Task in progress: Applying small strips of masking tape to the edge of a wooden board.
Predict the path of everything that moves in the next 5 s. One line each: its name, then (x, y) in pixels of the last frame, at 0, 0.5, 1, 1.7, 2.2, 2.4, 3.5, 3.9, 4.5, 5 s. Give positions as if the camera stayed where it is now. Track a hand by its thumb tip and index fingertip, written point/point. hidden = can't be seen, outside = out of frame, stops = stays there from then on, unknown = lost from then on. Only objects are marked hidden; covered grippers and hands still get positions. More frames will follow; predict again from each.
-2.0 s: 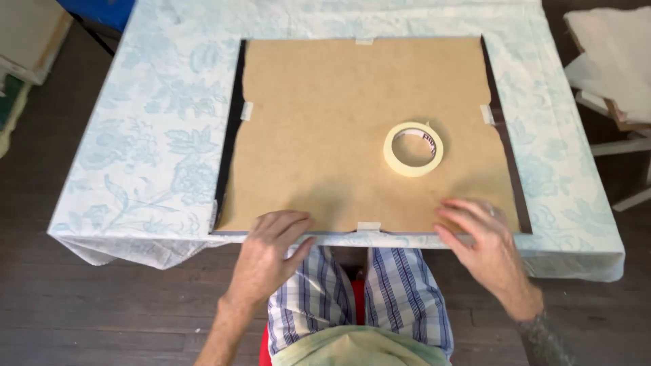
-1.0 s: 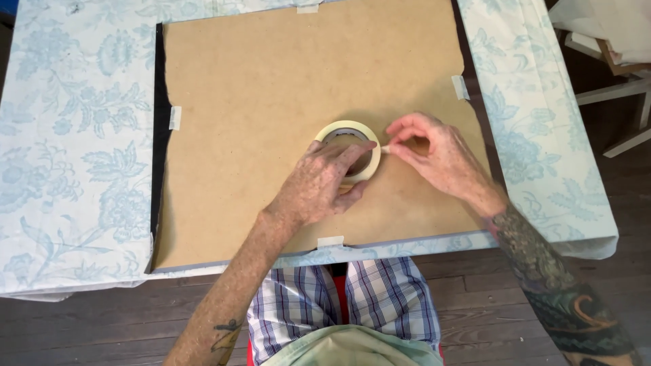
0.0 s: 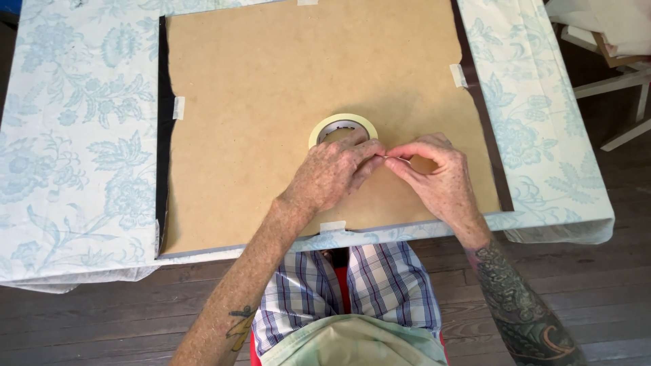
small strip of masking tape: (395, 159) (379, 159) (395, 238) (361, 252) (365, 250) (366, 246) (358, 240) stops
left hand: (378, 161)/(382, 157) (373, 150)/(378, 151) (371, 185)/(371, 156) (354, 263)/(357, 261) (358, 257)/(358, 254) (348, 249)/(351, 249) (344, 241)/(349, 245) (339, 239)/(346, 244) (344, 249)/(349, 242) (333, 224)/(338, 234)
right hand: (382, 162)/(387, 152) (378, 166)/(378, 164) (396, 250)/(393, 237) (371, 264)/(367, 260) (374, 257)/(373, 251) (376, 249)/(373, 246) (372, 248)/(368, 242) (372, 249)/(366, 239) (368, 245)/(362, 239) (368, 243)/(362, 238)

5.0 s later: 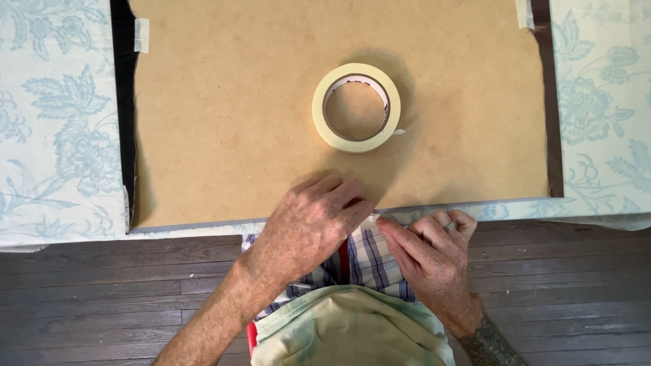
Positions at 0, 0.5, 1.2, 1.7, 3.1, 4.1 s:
left hand: (344, 202)/(351, 216) (361, 204)/(359, 207) (359, 198)/(359, 205) (356, 200)/(362, 203) (375, 217)/(367, 211) (374, 211)/(368, 205)
right hand: (385, 227)/(379, 222) (387, 226)/(379, 219) (383, 224)/(381, 219) (383, 221)/(380, 218) (390, 219)/(385, 212) (382, 208)/(383, 204)

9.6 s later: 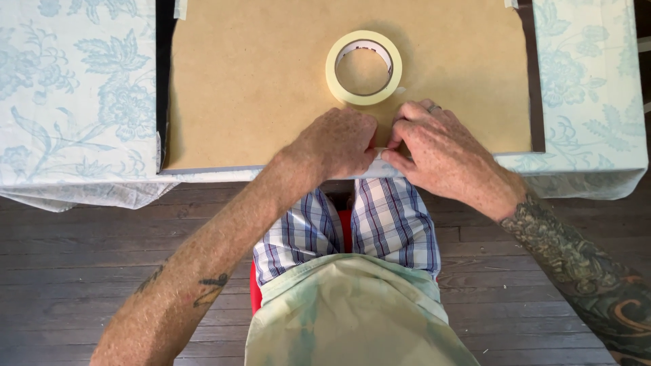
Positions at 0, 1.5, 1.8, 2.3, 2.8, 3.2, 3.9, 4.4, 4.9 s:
small strip of masking tape: hidden hidden hidden hidden hidden hidden (406, 106) (420, 101) (423, 103)
left hand: (375, 151)/(365, 152) (367, 149)/(355, 146) (369, 147)/(357, 141) (374, 153)/(356, 146) (374, 158)/(353, 148) (365, 132)/(362, 115) (385, 104)/(394, 96) (399, 103)/(403, 95) (402, 104)/(408, 97)
right hand: (387, 158)/(397, 155) (376, 154)/(400, 139) (383, 153)/(400, 138) (383, 161)/(398, 142) (391, 153)/(403, 136) (410, 114)/(414, 88) (415, 113)/(417, 92) (410, 108)/(416, 94) (409, 108)/(415, 97)

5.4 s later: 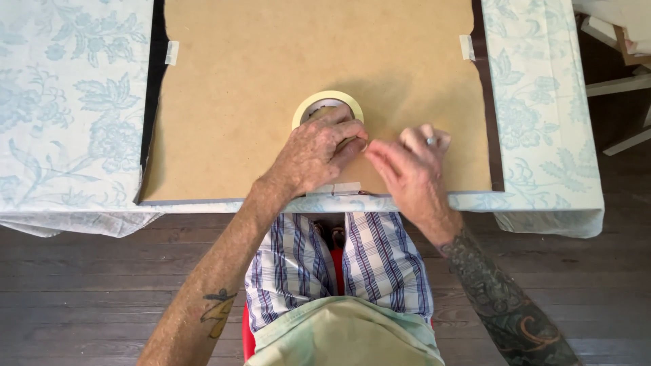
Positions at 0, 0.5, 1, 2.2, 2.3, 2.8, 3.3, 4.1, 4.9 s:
small strip of masking tape: (369, 147) (413, 191) (388, 247) (555, 152) (556, 151) (555, 140) (552, 147) (400, 212) (374, 203)
left hand: (363, 141)/(364, 143) (363, 159)/(373, 118) (365, 192)/(364, 198) (450, 222)/(469, 195) (452, 221)/(472, 194) (455, 220)/(478, 191) (457, 219)/(477, 194) (381, 224)/(381, 210) (360, 206)/(363, 209)
right hand: (370, 155)/(371, 151) (412, 201)/(413, 189) (381, 260)/(376, 234) (512, 188)/(566, 151) (512, 189)/(564, 152) (512, 189)/(550, 152) (521, 189)/(553, 157) (415, 222)/(410, 220) (385, 211)/(382, 211)

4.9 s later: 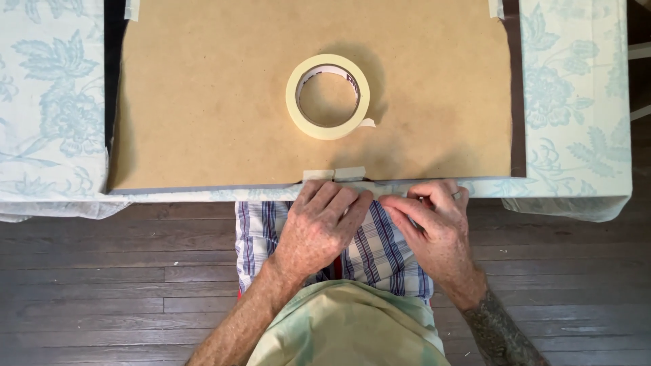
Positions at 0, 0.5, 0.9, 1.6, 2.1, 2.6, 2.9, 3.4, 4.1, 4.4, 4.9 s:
small strip of masking tape: (378, 192) (372, 191) (372, 189) (373, 188) (375, 186) (376, 181) (379, 180) (385, 176) (385, 177) (376, 182) (378, 183)
left hand: (363, 196)/(366, 199) (360, 194)/(365, 200) (363, 191)/(362, 193) (366, 189)/(363, 191) (369, 189)/(363, 183) (379, 180)/(369, 169) (383, 179)/(371, 169) (383, 177)/(371, 168) (353, 172)/(375, 161) (360, 187)/(360, 173) (359, 184)/(364, 179)
right hand: (391, 200)/(387, 201) (387, 196)/(382, 192) (384, 200)/(381, 192) (387, 193)/(382, 190) (387, 189)/(384, 186) (391, 184)/(387, 183) (388, 184)/(386, 183) (386, 178)/(392, 161) (389, 178)/(389, 168) (382, 192)/(389, 167) (383, 183)/(386, 180)

